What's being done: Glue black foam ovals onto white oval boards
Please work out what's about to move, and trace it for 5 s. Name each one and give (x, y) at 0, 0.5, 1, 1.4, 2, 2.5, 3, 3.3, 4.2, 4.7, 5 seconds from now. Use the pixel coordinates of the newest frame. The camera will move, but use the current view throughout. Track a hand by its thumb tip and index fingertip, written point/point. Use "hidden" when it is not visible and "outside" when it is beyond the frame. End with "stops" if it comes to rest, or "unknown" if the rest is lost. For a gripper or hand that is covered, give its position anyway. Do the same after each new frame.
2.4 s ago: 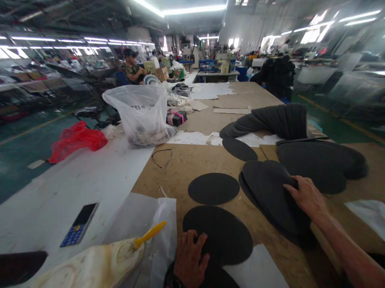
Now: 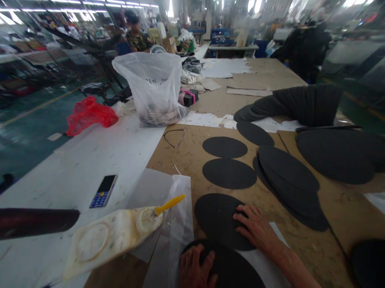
yellow glue brush: (168, 206) (168, 206) (168, 206) (167, 210) (168, 216) (231, 267) (217, 281) outside outside outside outside
black foam oval: (221, 270) (223, 279) outside stops
right hand: (240, 228)/(234, 220) (230, 193)/(228, 187) (213, 187)/(213, 179) (157, 213)/(162, 209) (159, 220)/(166, 215) (225, 267)/(227, 256) (212, 277)/(215, 271) (234, 287)/(238, 280) unknown

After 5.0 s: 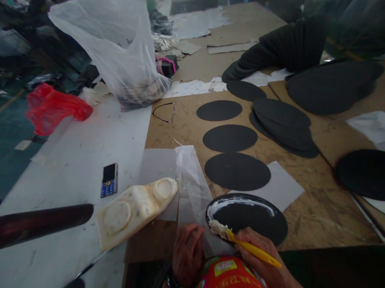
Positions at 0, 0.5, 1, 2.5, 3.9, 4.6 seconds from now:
yellow glue brush: (243, 244) (282, 254) (320, 237) (316, 247) (283, 188) (261, 163)
left hand: (200, 236)/(207, 228) (218, 220)/(226, 218) (237, 220)/(243, 217) (246, 227)/(251, 218) (222, 187)/(225, 177) (219, 187)/(225, 178)
right hand: (241, 246)/(236, 246) (274, 254)/(270, 254) (304, 234)/(303, 227) (297, 238)/(298, 235) (271, 184)/(271, 184) (254, 163)/(256, 164)

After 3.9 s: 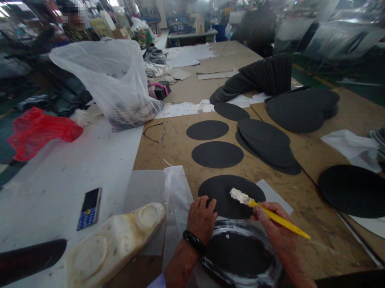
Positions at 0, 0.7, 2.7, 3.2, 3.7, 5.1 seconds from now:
yellow glue brush: (268, 213) (248, 186) (171, 219) (207, 205) (219, 202) (266, 217)
right hand: (257, 209)/(258, 207) (241, 185)/(244, 185) (168, 218)/(163, 218) (197, 208)/(197, 203) (211, 205)/(214, 201) (258, 217)/(257, 218)

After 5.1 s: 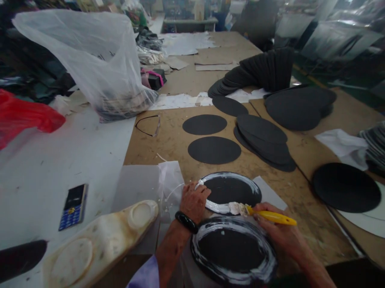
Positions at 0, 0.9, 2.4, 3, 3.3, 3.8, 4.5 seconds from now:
yellow glue brush: (262, 214) (293, 198) (225, 188) (226, 189) (231, 190) (230, 200) (228, 196)
left hand: (204, 194)/(212, 193) (210, 198)/(213, 193) (192, 212)/(198, 204) stops
right hand: (255, 215)/(253, 215) (283, 197)/(282, 195) (216, 189)/(216, 187) (218, 188)/(219, 189) (224, 189)/(226, 190) (221, 201)/(221, 201) (224, 195)/(223, 195)

